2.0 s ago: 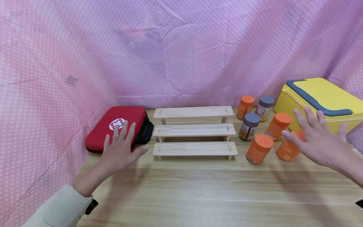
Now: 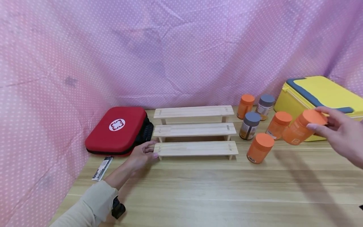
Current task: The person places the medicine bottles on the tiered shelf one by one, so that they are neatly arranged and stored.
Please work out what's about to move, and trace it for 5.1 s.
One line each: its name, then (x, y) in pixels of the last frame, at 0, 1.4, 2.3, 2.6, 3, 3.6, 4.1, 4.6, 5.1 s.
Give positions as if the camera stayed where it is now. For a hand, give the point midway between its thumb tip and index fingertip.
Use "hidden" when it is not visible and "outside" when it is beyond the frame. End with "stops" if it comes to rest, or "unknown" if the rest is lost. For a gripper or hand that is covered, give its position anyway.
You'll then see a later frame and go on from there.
orange medicine bottle: (302, 127) (180, 98) (179, 101) stops
orange medicine bottle: (260, 148) (260, 148) (260, 148) (260, 148) (260, 148) (260, 148) (259, 149) (260, 149) (260, 132)
right hand: (310, 118) (175, 89) (189, 85) (224, 101) (261, 122) (265, 139) (262, 142) (262, 142) (266, 124)

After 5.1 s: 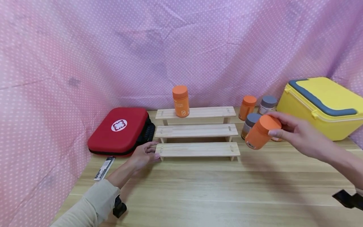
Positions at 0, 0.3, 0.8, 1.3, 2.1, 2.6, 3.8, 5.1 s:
orange medicine bottle: (262, 132) (250, 111) (212, 98) (208, 101) stops
orange medicine bottle: (277, 137) (277, 137) (277, 137) (277, 137) (277, 137) (282, 128) (281, 133) (187, 119)
right hand: (268, 124) (253, 103) (209, 88) (205, 90) (282, 114) (284, 118) (288, 124) (183, 111)

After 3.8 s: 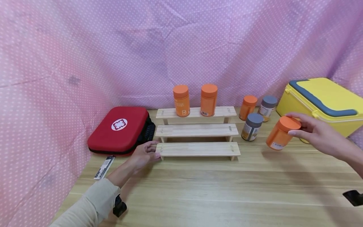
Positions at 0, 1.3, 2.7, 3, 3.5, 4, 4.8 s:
orange medicine bottle: (282, 133) (188, 119) (184, 121) stops
gray-capped medicine bottle: (252, 127) (252, 127) (252, 127) (252, 127) (251, 126) (251, 126) (269, 129)
right hand: (289, 125) (184, 111) (247, 123) (265, 117) (255, 116) (253, 118) (275, 121)

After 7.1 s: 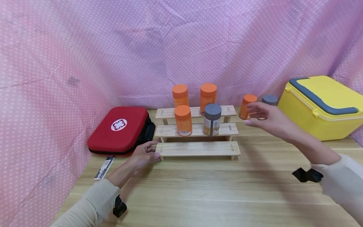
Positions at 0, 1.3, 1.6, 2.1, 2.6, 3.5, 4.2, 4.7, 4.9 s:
gray-capped medicine bottle: (269, 102) (266, 108) (266, 107) (272, 113) (276, 129) (252, 134) (190, 140) (187, 141) (187, 141)
right hand: (245, 115) (271, 94) (268, 96) (273, 104) (281, 121) (256, 126) (185, 136) (179, 137) (179, 137)

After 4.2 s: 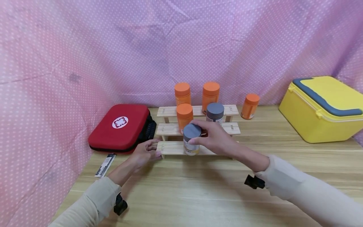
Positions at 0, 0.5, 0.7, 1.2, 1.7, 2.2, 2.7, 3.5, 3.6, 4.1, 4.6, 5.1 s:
orange medicine bottle: (250, 107) (250, 107) (250, 107) (250, 107) (250, 107) (250, 107) (250, 107) (250, 107) (252, 109) (267, 124) (269, 139) (250, 142)
right hand: (187, 135) (181, 136) (181, 136) (189, 134) (242, 134) (271, 110) (258, 93) (251, 99) (254, 101) (271, 118) (275, 133) (254, 135)

